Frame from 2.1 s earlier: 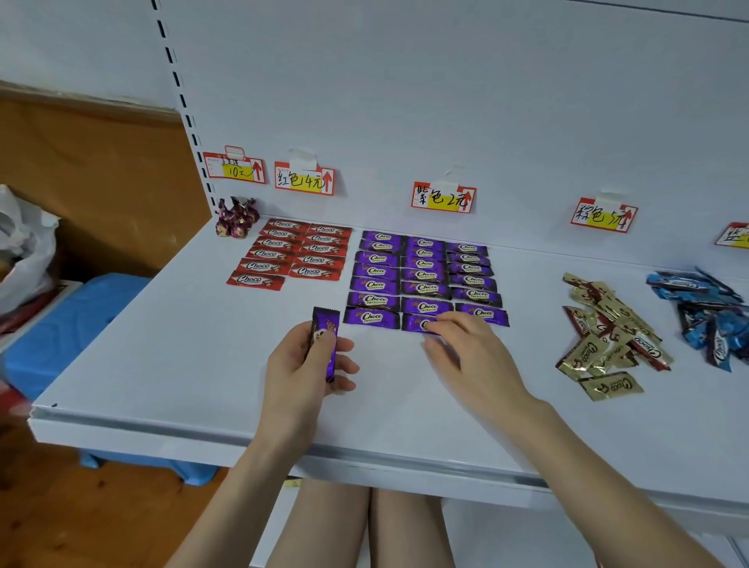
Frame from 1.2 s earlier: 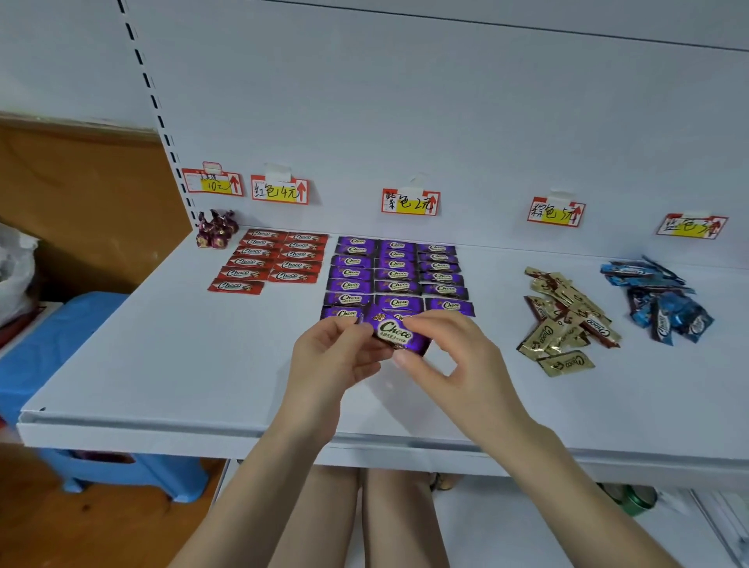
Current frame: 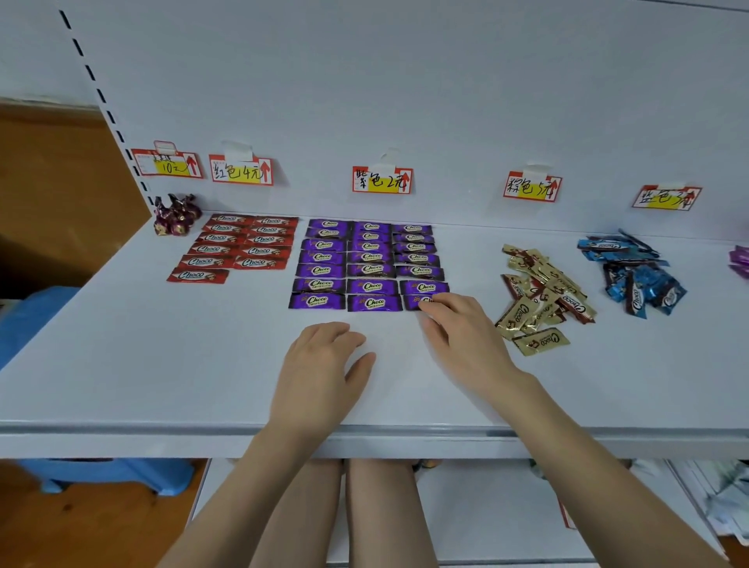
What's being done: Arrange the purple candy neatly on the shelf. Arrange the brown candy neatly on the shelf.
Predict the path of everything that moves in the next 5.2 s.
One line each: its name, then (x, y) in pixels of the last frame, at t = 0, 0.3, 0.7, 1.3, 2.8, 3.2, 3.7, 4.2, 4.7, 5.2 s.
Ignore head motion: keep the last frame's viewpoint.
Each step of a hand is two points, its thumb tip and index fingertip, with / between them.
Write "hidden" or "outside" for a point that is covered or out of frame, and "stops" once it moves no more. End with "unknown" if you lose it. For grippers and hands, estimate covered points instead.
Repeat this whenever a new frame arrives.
gold-brown Choco candy packet: hidden hidden hidden hidden hidden hidden (658, 351) (655, 323) (577, 256) (566, 269)
handful of gold-brown candy packets: hidden hidden hidden hidden hidden (551, 346) (542, 327) (518, 313) (534, 291) (523, 287)
pile of gold-brown candy packets: (542, 299) (542, 299) (542, 299) (542, 299) (585, 352) (593, 350) stops
left hand: (367, 354)/(359, 337) (366, 356)/(359, 340) (362, 362)/(353, 355) (518, 361)/(509, 339) (586, 360)/(543, 313) (579, 355)/(546, 326) (561, 321)/(554, 321) (536, 297)/(531, 297) (557, 275)/(548, 273) (540, 276)/(537, 267)
right hand: (426, 314)/(419, 302) (427, 316)/(420, 301) (441, 311)/(432, 300) (655, 356)/(642, 353) (602, 320)/(582, 292) (616, 352)/(611, 340) (628, 329)/(627, 332) (631, 303)/(637, 301) (581, 231)/(572, 232) (567, 265)/(565, 246)

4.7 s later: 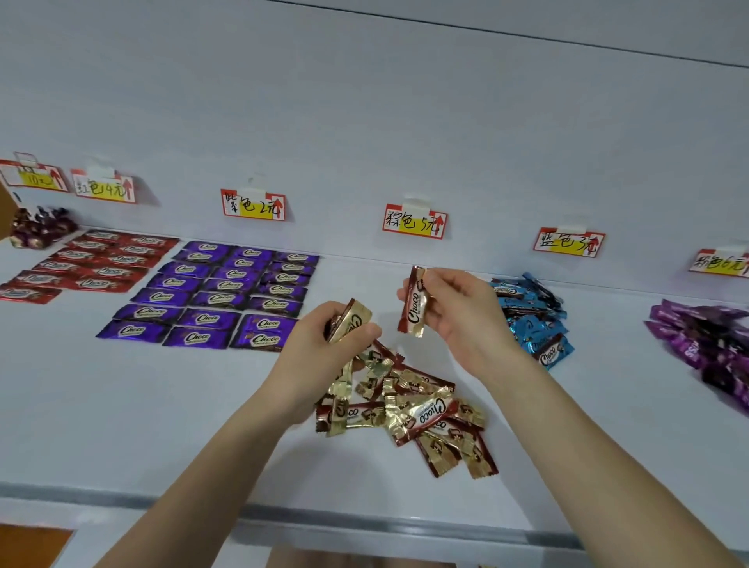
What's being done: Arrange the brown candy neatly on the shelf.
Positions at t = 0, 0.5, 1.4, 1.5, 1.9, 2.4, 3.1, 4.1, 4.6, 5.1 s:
gold-brown Choco candy packet: (414, 302) (393, 317) (356, 270) (351, 268) (345, 264) (352, 265) stops
gold-brown Choco candy packet: (379, 372) (379, 372) (379, 372) (379, 372) (379, 372) (379, 372) (383, 379) (392, 274) (398, 276) (391, 269)
handful of gold-brown candy packets: (350, 340) (348, 333) (325, 338) (323, 338) (321, 340) (325, 340) (322, 350) (353, 313) (340, 320) (340, 322)
left hand: (377, 323)/(372, 320) (372, 322)/(366, 311) (334, 309)/(334, 310) (330, 309)/(332, 310) (330, 307)/(332, 309) (329, 306)/(333, 307) (327, 313)/(329, 312) (367, 285)/(360, 278) (336, 275)/(342, 283) (328, 293)/(346, 284)
right hand: (425, 274)/(416, 274) (403, 311)/(391, 290) (361, 271)/(357, 265) (356, 274)/(351, 271) (352, 271)/(346, 265) (366, 272)/(362, 275) (385, 350)/(391, 350) (395, 281)/(397, 276) (402, 270)/(396, 266) (394, 272)/(388, 270)

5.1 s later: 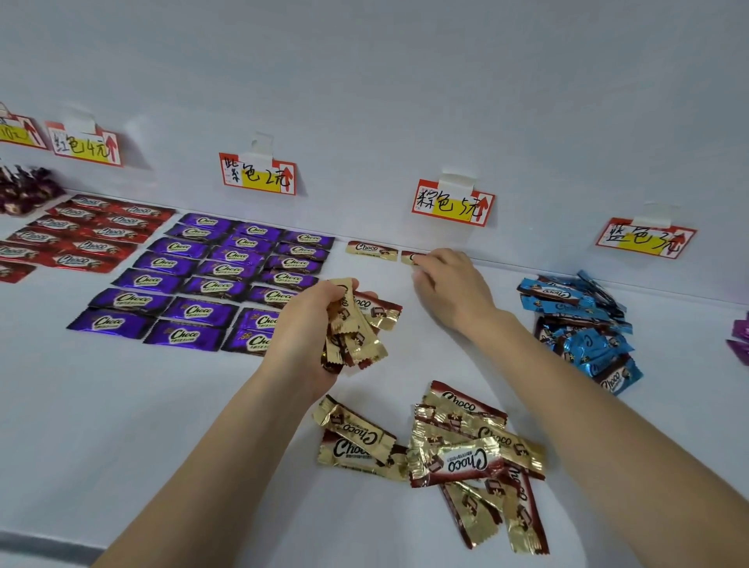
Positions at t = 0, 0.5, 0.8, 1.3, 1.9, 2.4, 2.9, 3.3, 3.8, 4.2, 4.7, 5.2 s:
gold-brown Choco candy packet: (377, 310) (382, 308) (387, 296) (424, 310) (482, 269) (473, 269) (463, 267) hidden hidden hidden (478, 268) (478, 268)
gold-brown Choco candy packet: hidden hidden hidden hidden hidden hidden hidden (436, 308) (459, 301) (424, 323) (371, 325) (366, 270)
handful of gold-brown candy packets: (355, 327) (357, 323) (362, 318) (385, 357) (393, 334) (394, 317) (391, 318) (396, 302) (378, 371) (364, 369) (315, 340) (286, 307)
left hand: (342, 290)/(364, 282) (358, 285)/(366, 279) (366, 284)/(368, 276) (393, 315)/(402, 306) (396, 300)/(398, 286) (390, 285)/(396, 274) (384, 285)/(388, 271) (394, 269)/(404, 254) (381, 323)/(381, 306) (397, 337)/(391, 319) (350, 317)/(353, 297) (285, 270)/(294, 260)
right hand: (421, 263)/(414, 258) (418, 264)/(411, 256) (430, 253)/(419, 251) (435, 312)/(429, 295) (488, 280)/(485, 262) (482, 261)/(483, 255) (469, 266)/(465, 260) (440, 296)/(439, 300) (437, 310)/(445, 309) (430, 316)/(440, 271) (383, 343)/(380, 329) (377, 273)/(374, 266)

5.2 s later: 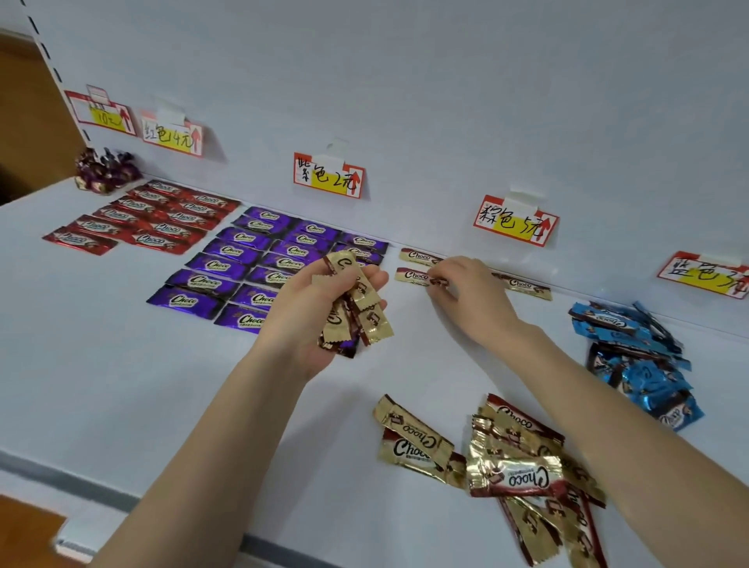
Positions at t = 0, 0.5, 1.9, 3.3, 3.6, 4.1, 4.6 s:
gold-brown Choco candy packet: hidden hidden (500, 315) (483, 290) (471, 291) (466, 283) (464, 282)
handful of gold-brown candy packets: (352, 305) (350, 308) (442, 390) (418, 296) (413, 307) (403, 309) (402, 306)
left hand: (355, 269)/(365, 259) (349, 281)/(359, 268) (465, 295)/(494, 331) (420, 270)/(438, 262) (413, 272)/(415, 259) (400, 276)/(418, 271) (401, 285)/(409, 276)
right hand: (431, 281)/(426, 275) (431, 280)/(424, 274) (491, 282)/(498, 261) (483, 281)/(478, 268) (476, 290)/(471, 287) (475, 288)/(467, 286) (469, 290)/(464, 286)

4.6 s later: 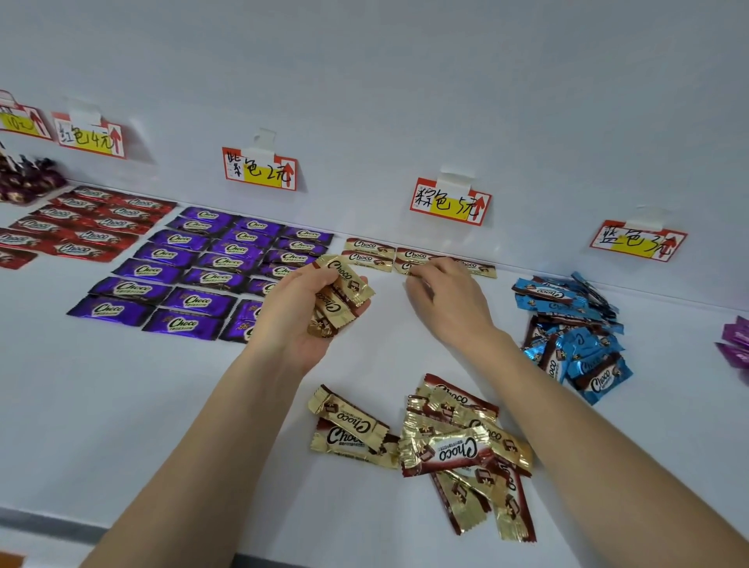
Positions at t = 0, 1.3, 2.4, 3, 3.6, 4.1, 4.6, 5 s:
gold-brown Choco candy packet: hidden (428, 337) (466, 281) hidden hidden hidden (473, 281) (473, 281)
gold-brown Choco candy packet: hidden hidden (383, 294) (390, 290) (388, 326) (399, 315) (360, 327) (360, 283)
gold-brown Choco candy packet: hidden hidden (371, 327) (368, 328) (339, 375) (338, 403) (318, 370) (306, 348)
handful of gold-brown candy packets: (339, 295) (379, 377) hidden hidden hidden hidden hidden hidden
left hand: (336, 275)/(345, 264) (400, 337)/(410, 316) (381, 286)/(383, 273) (374, 275)/(388, 268) (355, 307)/(356, 294) (354, 334)/(350, 301) (338, 304)/(346, 298) (307, 298)/(294, 278)
right hand: (413, 274)/(410, 271) (445, 357)/(438, 338) (472, 282)/(466, 283) (460, 273)/(448, 266) (408, 332)/(398, 325) (415, 305)/(407, 293) (347, 335)/(340, 306) (365, 281)/(360, 271)

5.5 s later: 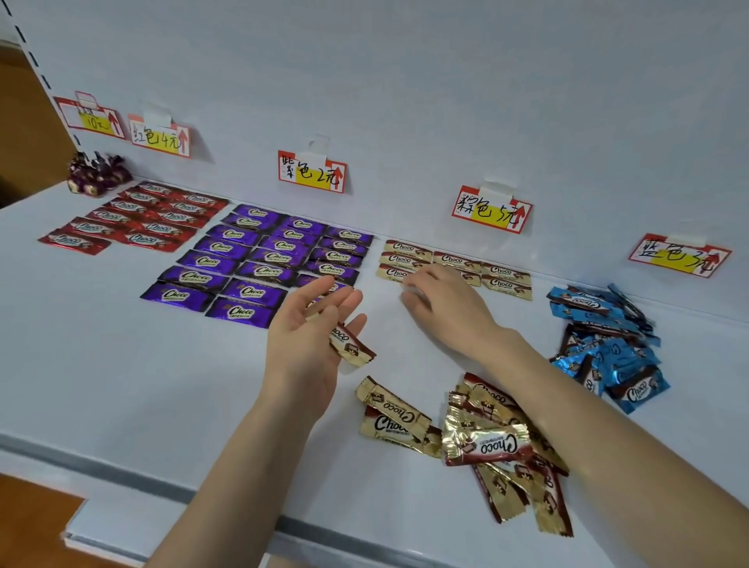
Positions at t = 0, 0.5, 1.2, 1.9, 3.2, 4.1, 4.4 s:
gold-brown Choco candy packet: (349, 344) (349, 343) (386, 339) (520, 305) (447, 284) (485, 302) (485, 302)
gold-brown Choco candy packet: hidden hidden hidden hidden (449, 331) (495, 325) (501, 342)
pile of gold-brown candy packets: (497, 445) (497, 445) (497, 445) (502, 447) (411, 369) (433, 381) (438, 376)
left hand: (333, 307)/(335, 276) (336, 307)/(339, 275) (360, 289)/(371, 262) (544, 458)/(522, 364) (446, 348)/(438, 333) (471, 359)/(455, 339) (466, 331)/(462, 328)
right hand: (406, 286)/(403, 285) (407, 286)/(402, 280) (391, 340)/(388, 327) (523, 319)/(519, 296) (456, 292)/(444, 292) (529, 329)/(525, 327) (516, 365)/(527, 346)

